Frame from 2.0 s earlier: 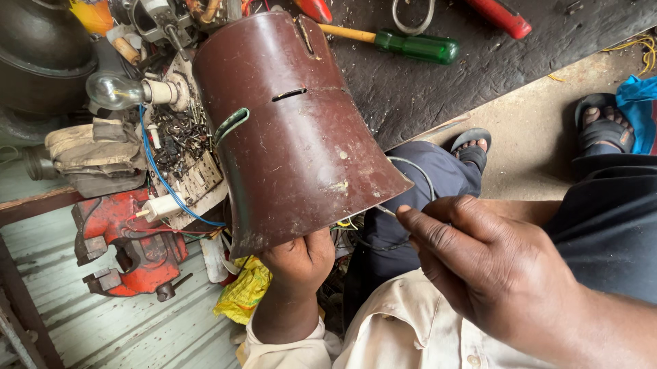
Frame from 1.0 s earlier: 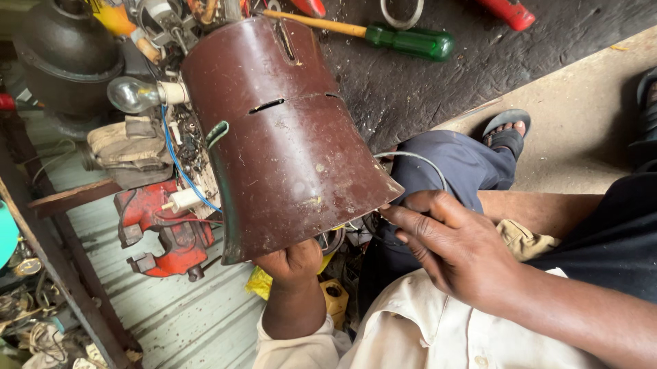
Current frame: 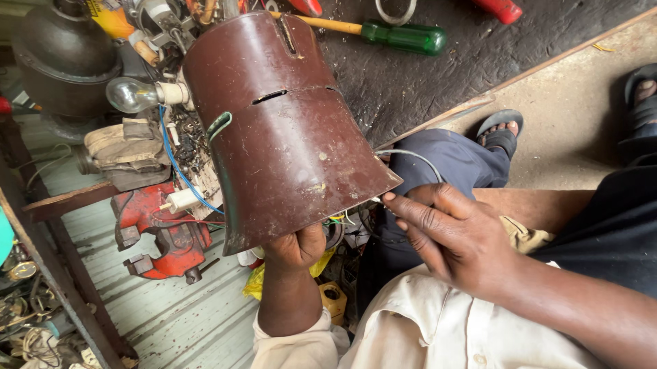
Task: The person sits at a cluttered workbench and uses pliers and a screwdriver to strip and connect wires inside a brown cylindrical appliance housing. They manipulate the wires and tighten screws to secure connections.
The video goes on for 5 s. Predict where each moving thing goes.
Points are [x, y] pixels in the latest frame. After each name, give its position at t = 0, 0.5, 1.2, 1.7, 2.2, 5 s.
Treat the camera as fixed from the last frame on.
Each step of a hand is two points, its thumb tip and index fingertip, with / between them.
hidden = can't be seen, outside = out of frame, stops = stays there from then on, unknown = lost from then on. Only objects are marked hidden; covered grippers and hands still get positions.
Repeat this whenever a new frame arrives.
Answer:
brown cylindrical appliance housing: [279, 131] [278, 125] [274, 125] [275, 124] [278, 116] hidden
small green-handled screwdriver: [382, 203] [392, 199] [407, 193] [405, 195] [393, 198] [380, 216]
left hand: [304, 203]/[303, 178] [306, 194]/[304, 169] [310, 188]/[309, 165] [316, 191]/[316, 170] [315, 186]/[316, 165] unknown
right hand: [406, 226]/[390, 199] [421, 230]/[386, 194] [448, 236]/[383, 181] [455, 233]/[386, 194] [444, 247]/[386, 200] [386, 230]/[366, 217]

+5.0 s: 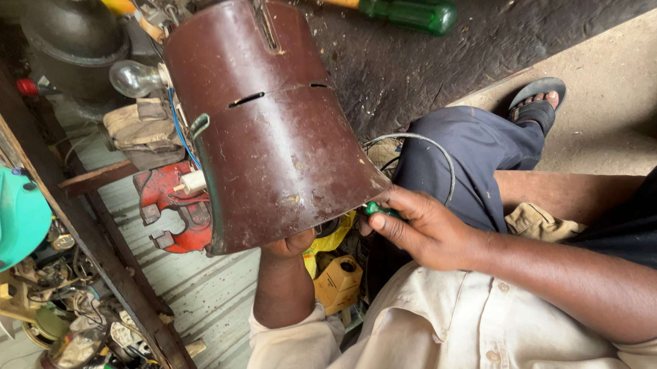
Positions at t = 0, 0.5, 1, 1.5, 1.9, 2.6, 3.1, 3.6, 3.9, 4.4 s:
brown cylindrical appliance housing: hidden hidden [262, 120] [265, 115] [266, 116] [265, 111] [265, 112] [272, 113] [274, 118] [276, 117]
small green-handled screwdriver: [370, 208] [367, 204] [371, 200] [370, 193] [369, 192] [371, 190] [369, 186] [395, 209] [381, 195] [379, 194]
right hand: [374, 224]/[356, 209] [373, 216]/[349, 194] [375, 213]/[353, 189] [372, 205]/[351, 181] [373, 205]/[352, 183] [374, 202]/[354, 177] [370, 197]/[350, 177] [406, 222]/[386, 192] stops

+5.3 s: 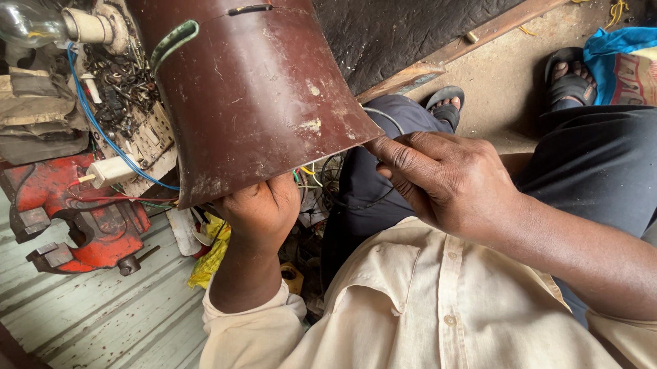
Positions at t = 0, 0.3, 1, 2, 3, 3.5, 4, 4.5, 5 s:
brown cylindrical appliance housing: [246, 70] [247, 70] hidden hidden [244, 71] [257, 83] [255, 87] [254, 83] [250, 79]
small green-handled screwdriver: hidden hidden hidden hidden [362, 160] [372, 177] [381, 160] [369, 174] [359, 171]
right hand: [386, 177]/[370, 138] [385, 177]/[367, 141] [386, 180]/[363, 144] [412, 184]/[362, 144] [382, 195]/[364, 153] [390, 198]/[367, 163] [424, 198]/[366, 162] [370, 185]/[351, 158] [358, 183]/[345, 158]

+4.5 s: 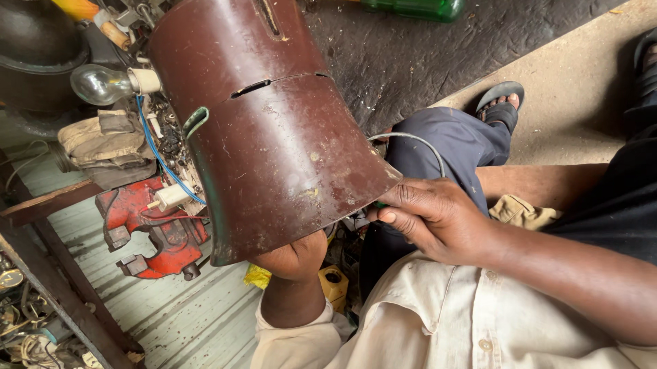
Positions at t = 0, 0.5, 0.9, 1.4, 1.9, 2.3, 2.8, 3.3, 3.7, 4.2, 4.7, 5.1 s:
small green-handled screwdriver: [381, 205] [373, 199] [374, 200] [380, 201] [374, 196] [380, 202] [394, 210] [399, 200] [402, 192] [407, 183] [370, 193] [363, 201]
left hand: [280, 194]/[261, 173] [281, 194]/[261, 174] [284, 193]/[265, 171] [286, 191]/[271, 172] [287, 190]/[278, 171] [286, 183]/[280, 166] [288, 178]/[281, 162] unknown
right hand: [383, 216]/[363, 189] [372, 211]/[358, 187] [372, 210]/[359, 183] [382, 211]/[366, 189] [374, 203]/[359, 183] [375, 215]/[366, 184] [402, 219]/[383, 188] [406, 221]/[383, 190] [412, 226]/[376, 190] [430, 224]/[382, 180] [421, 237]/[381, 192] [410, 254]/[383, 211]

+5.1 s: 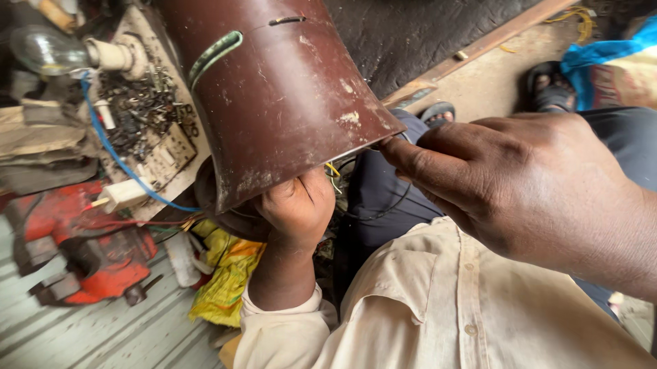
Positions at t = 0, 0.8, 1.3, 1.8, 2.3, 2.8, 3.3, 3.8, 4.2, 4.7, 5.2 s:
brown cylindrical appliance housing: [269, 72] [256, 65] [259, 68] [265, 65] [264, 68] [263, 71] [258, 71] [262, 65] [269, 64] [264, 59] [270, 64]
small green-handled screwdriver: [379, 146] [370, 159] [332, 152] [378, 182] [376, 171] [369, 162] [383, 161] [390, 161] [402, 165] [404, 161] [375, 159]
left hand: [301, 138]/[289, 120] [307, 118]/[301, 101] [304, 111]/[297, 96] [307, 109]/[303, 94] [309, 128]/[307, 110] [308, 121]/[300, 106] [298, 130]/[287, 111] [300, 133]/[289, 113] [303, 133]/[295, 114] [285, 141]/[283, 123] [284, 146]/[285, 127]
right hand: [431, 192]/[401, 151] [396, 200]/[374, 148] [348, 219]/[337, 152] [362, 210]/[350, 144] [370, 205]/[358, 144] [394, 210]/[379, 161] [410, 202]/[395, 162] [417, 199]/[401, 161] [417, 190]/[403, 154] [413, 169]/[391, 147] [353, 165]/[346, 141]

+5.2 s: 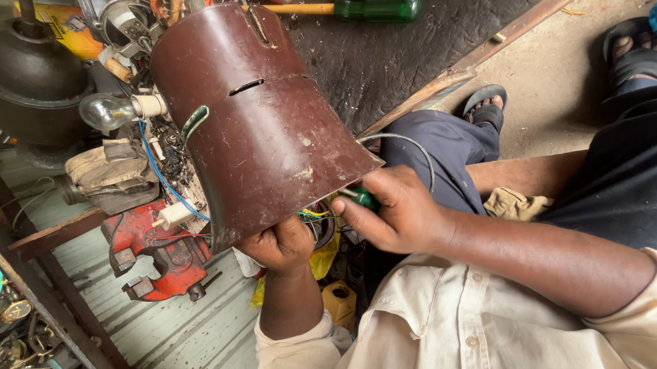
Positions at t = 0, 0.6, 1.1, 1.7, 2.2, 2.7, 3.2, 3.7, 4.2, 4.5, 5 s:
left hand: [273, 193]/[274, 175] [283, 192]/[283, 176] [295, 186]/[290, 173] [299, 187]/[303, 167] [305, 189]/[306, 164] [301, 190]/[299, 164] [305, 188]/[301, 163] [309, 185]/[304, 163] [309, 186]/[302, 161] [312, 186]/[306, 162] [310, 185]/[301, 160]
right hand: [339, 203]/[331, 182] [338, 208]/[322, 184] [359, 209]/[354, 236] [364, 200]/[327, 173] [361, 208]/[338, 179] [385, 228]/[360, 190] [396, 216]/[359, 183] [389, 236]/[352, 187] [380, 223]/[347, 186] [384, 227]/[350, 185] [383, 231]/[346, 190]

